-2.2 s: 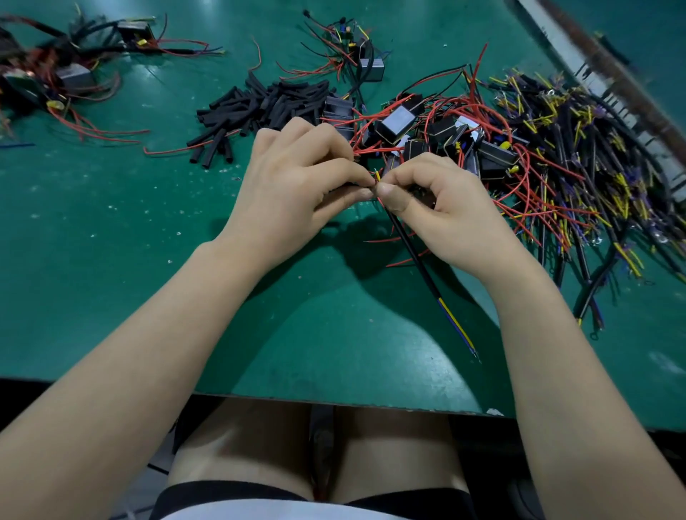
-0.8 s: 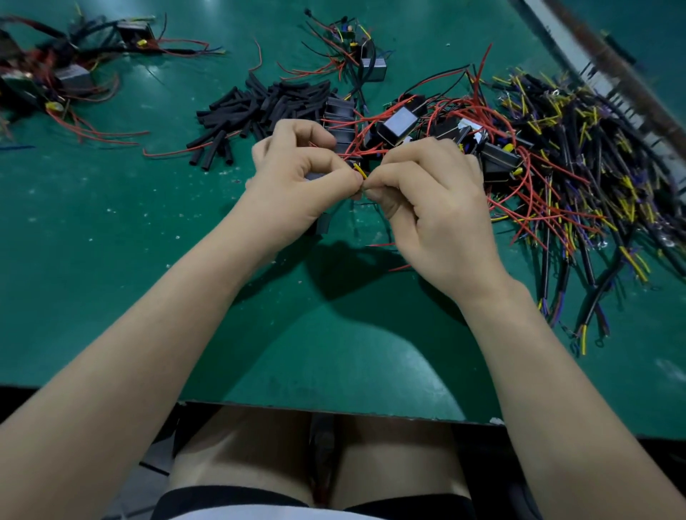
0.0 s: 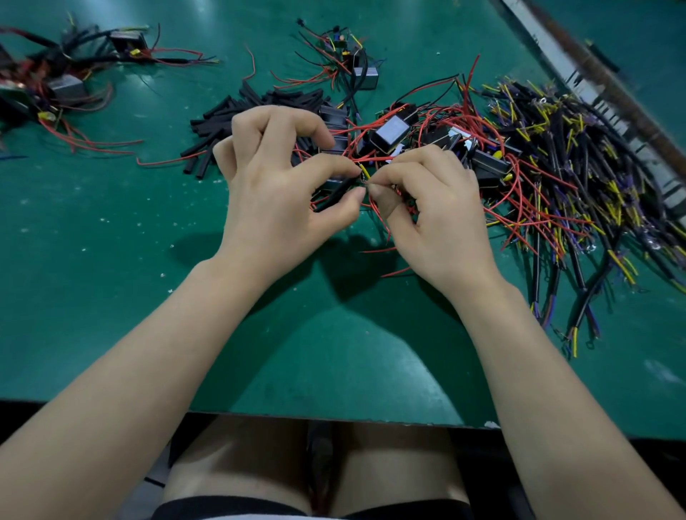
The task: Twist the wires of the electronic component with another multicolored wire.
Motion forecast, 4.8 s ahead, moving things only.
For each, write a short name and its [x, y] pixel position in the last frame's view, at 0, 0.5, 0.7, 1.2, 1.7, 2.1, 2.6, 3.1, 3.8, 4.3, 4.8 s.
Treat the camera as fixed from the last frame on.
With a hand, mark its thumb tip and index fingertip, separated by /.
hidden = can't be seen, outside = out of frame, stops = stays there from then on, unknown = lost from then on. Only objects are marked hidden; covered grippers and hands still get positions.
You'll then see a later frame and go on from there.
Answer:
black cable with yellow and purple wires: [364, 173] [365, 175] [364, 178] [360, 191] [363, 185] [358, 188] [360, 195] [368, 206] [376, 199] [362, 208] [353, 218]
black electronic component with red wires: [327, 196] [331, 196] [326, 198] [327, 202] [274, 207] [305, 211] hidden hidden [305, 197] [294, 225] [288, 223]
left hand: [362, 171]/[353, 168] [375, 177]/[364, 175] [370, 185]/[367, 183] [366, 197]/[360, 199] [331, 207]/[322, 202] [339, 216]/[328, 205] [344, 206]/[337, 196] [338, 205]/[333, 199] [342, 178]/[332, 169] [330, 207]/[331, 202] [330, 205]/[331, 206]
right hand: [380, 184]/[377, 182] [381, 187]/[376, 184] [377, 184]/[375, 188] [368, 200]/[368, 196] [369, 200]/[373, 198] [370, 204]/[364, 197] [369, 205]/[365, 203] [365, 218]/[359, 203] [372, 198]/[365, 179] [372, 204]/[352, 193] [353, 216]/[345, 205]

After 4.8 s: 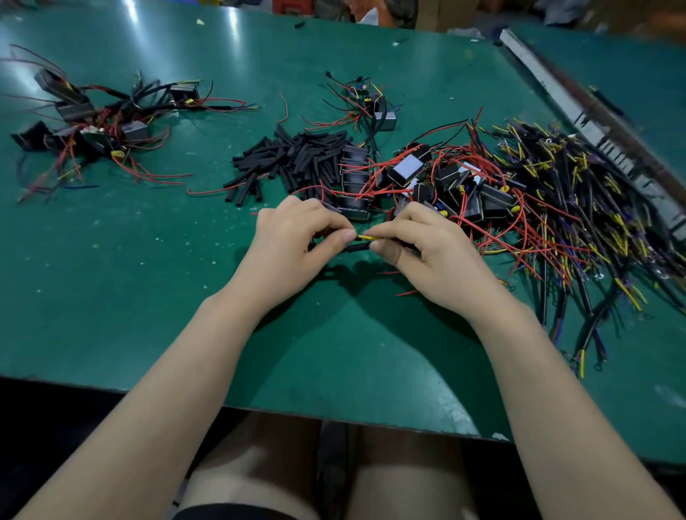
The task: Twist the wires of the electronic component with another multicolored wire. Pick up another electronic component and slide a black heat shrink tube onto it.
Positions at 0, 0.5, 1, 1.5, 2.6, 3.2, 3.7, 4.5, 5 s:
black cable with yellow and purple wires: [373, 241] [370, 245] [366, 255] [366, 249] [420, 223] [410, 132] [313, 128] hidden hidden
black electronic component with red wires: [316, 244] hidden hidden hidden [313, 236] [339, 231] [271, 250] [114, 125] [148, 154]
left hand: [353, 229]/[353, 231] [342, 220]/[345, 219] [355, 234]/[362, 231] [360, 234]/[367, 230] [350, 249]/[342, 216] [321, 126]/[343, 118] [280, 152]/[298, 170] [149, 78]/[137, 90] [135, 83]/[130, 91]
right hand: [373, 239]/[366, 230] [375, 235]/[377, 251] [371, 248]/[374, 259] [375, 238]/[373, 245] [389, 214]/[378, 205] [359, 133]/[347, 116] [293, 138]/[286, 112] [290, 222]/[284, 185] [296, 220]/[290, 191]

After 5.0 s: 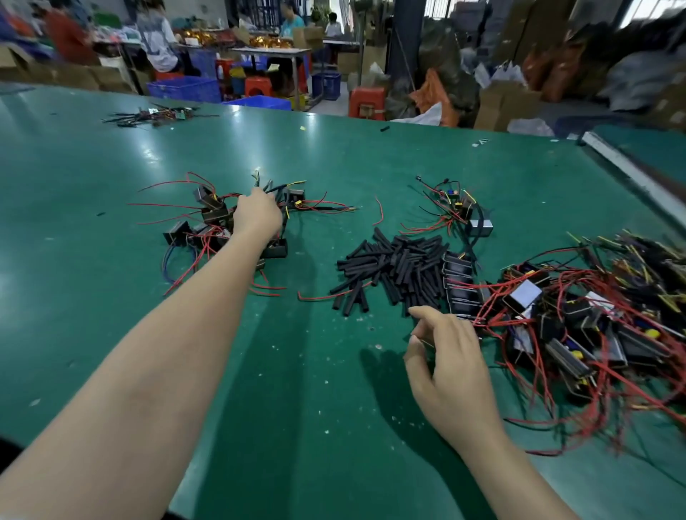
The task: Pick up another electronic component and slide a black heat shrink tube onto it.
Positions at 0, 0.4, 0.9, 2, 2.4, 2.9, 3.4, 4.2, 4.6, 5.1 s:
black electronic component with red wires: [534, 277] [534, 277] [534, 277] [534, 277] [534, 277] [572, 266] [555, 277] outside [459, 410] [494, 425]
left hand: [266, 196]/[258, 199] [360, 234]/[374, 221] [494, 290]/[517, 270] [535, 316]/[528, 308] [525, 314]/[529, 308] [515, 310]/[513, 302] [514, 310]/[513, 300] [597, 234]/[592, 202] [464, 327]/[463, 334] [446, 311]/[448, 305]
right hand: [410, 343]/[407, 313] [414, 344]/[410, 311] [517, 347]/[510, 337] outside [593, 256]/[604, 271] [671, 214]/[657, 215] [616, 245]/[616, 244] outside [475, 324]/[473, 324] [470, 316]/[458, 329]

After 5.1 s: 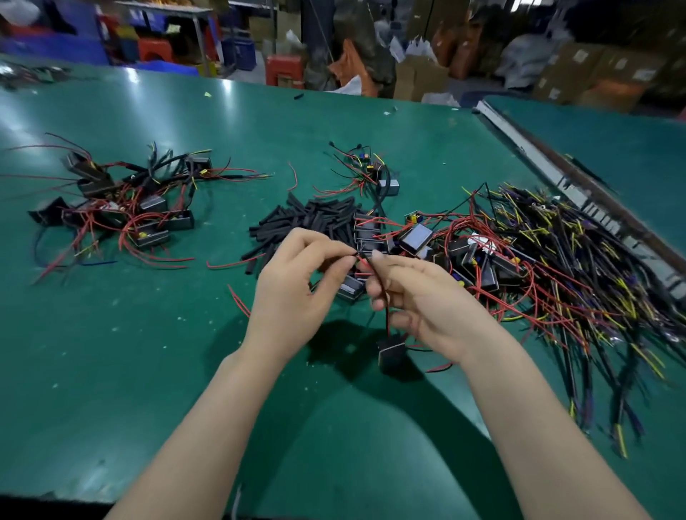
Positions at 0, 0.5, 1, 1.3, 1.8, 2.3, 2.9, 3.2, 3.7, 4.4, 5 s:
black electronic component with red wires: [390, 350] [343, 302] [302, 322] [281, 334] [295, 343] [298, 336] [322, 348] [323, 354] [320, 354] [318, 356] [317, 361]
black heat shrink tube: hidden hidden hidden hidden hidden hidden [379, 203] [371, 214] [370, 219] [375, 221] [365, 233]
left hand: [343, 255]/[346, 250] [288, 225]/[293, 229] [256, 210]/[262, 215] [287, 255]/[292, 266] [304, 267]/[307, 271] [299, 243]/[301, 240] [325, 246]/[328, 241] [335, 253]/[338, 246] [333, 255]/[337, 248] [337, 260]/[338, 251] [339, 261]/[340, 254]
right hand: [365, 258]/[355, 271] [408, 234]/[393, 232] [375, 255]/[366, 259] [351, 284]/[354, 287] [337, 248]/[339, 251] [319, 247]/[338, 250] [377, 205]/[395, 183] [372, 209]/[394, 202] [367, 215]/[391, 212] [377, 215]/[403, 212] [364, 228]/[386, 220]

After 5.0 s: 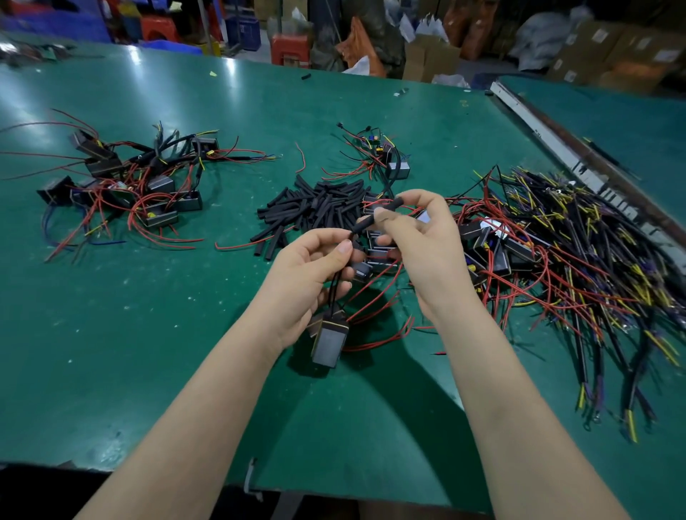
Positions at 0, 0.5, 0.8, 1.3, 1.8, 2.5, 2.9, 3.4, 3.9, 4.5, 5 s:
black electronic component with red wires: [328, 342] [322, 343] [320, 348] [326, 341] [327, 330] [330, 331] [328, 325] [327, 323] [329, 317] [333, 306] [330, 309]
black heat shrink tube: [377, 214] [375, 224] [374, 231] [373, 229] [379, 217] [374, 211] [369, 213] [374, 227] [381, 225] [368, 229] [364, 236]
left hand: [350, 243]/[351, 236] [354, 251]/[355, 235] [361, 253]/[357, 227] [367, 278]/[358, 235] [358, 254]/[361, 239] [355, 254]/[353, 265] [349, 248]/[351, 259] [352, 251]/[356, 263] [360, 271]/[345, 258] [355, 260]/[336, 244] [360, 265]/[350, 235]
right hand: [377, 209]/[399, 200] [373, 221]/[395, 205] [372, 231]/[389, 211] [370, 229]/[385, 206] [377, 218]/[385, 180] [369, 221]/[385, 178] [364, 220]/[373, 182] [385, 211]/[385, 206] [391, 210]/[400, 199] [363, 225]/[386, 200] [368, 220]/[368, 225]

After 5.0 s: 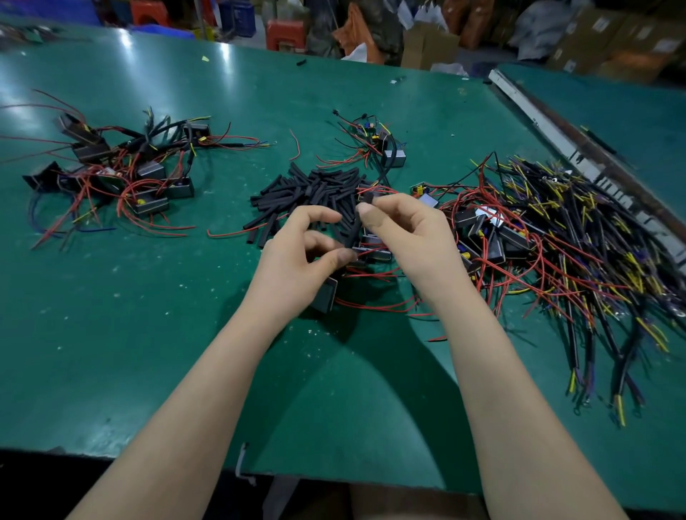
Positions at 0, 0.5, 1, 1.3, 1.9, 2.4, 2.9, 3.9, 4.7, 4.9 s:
black electronic component with red wires: [324, 296] [328, 309] [314, 314] [309, 304] [311, 303] [303, 297] [285, 286] [322, 303] [335, 313] [336, 313]
black heat shrink tube: [358, 222] [359, 240] [330, 279] [321, 260] [313, 257] [311, 235] [279, 242] [331, 242] [348, 251] [347, 251]
black heat shrink tube: hidden hidden hidden hidden hidden hidden hidden [399, 156] [449, 191] [447, 194]
left hand: [354, 252]/[343, 221] [351, 259]/[344, 266] [357, 242]/[362, 256] [331, 223]/[347, 235] [322, 221]/[333, 228] [334, 228]/[341, 229] [301, 220]/[301, 225] [352, 235]/[357, 243] [370, 247]/[376, 248] [370, 248]/[375, 249]
right hand: [362, 206]/[361, 211] [369, 205]/[366, 204] [356, 209]/[354, 216] [378, 190]/[373, 179] [346, 215]/[350, 211] [337, 205]/[343, 217] [335, 197]/[326, 195] [396, 183]/[406, 110] [419, 205]/[471, 180] [417, 205]/[472, 184]

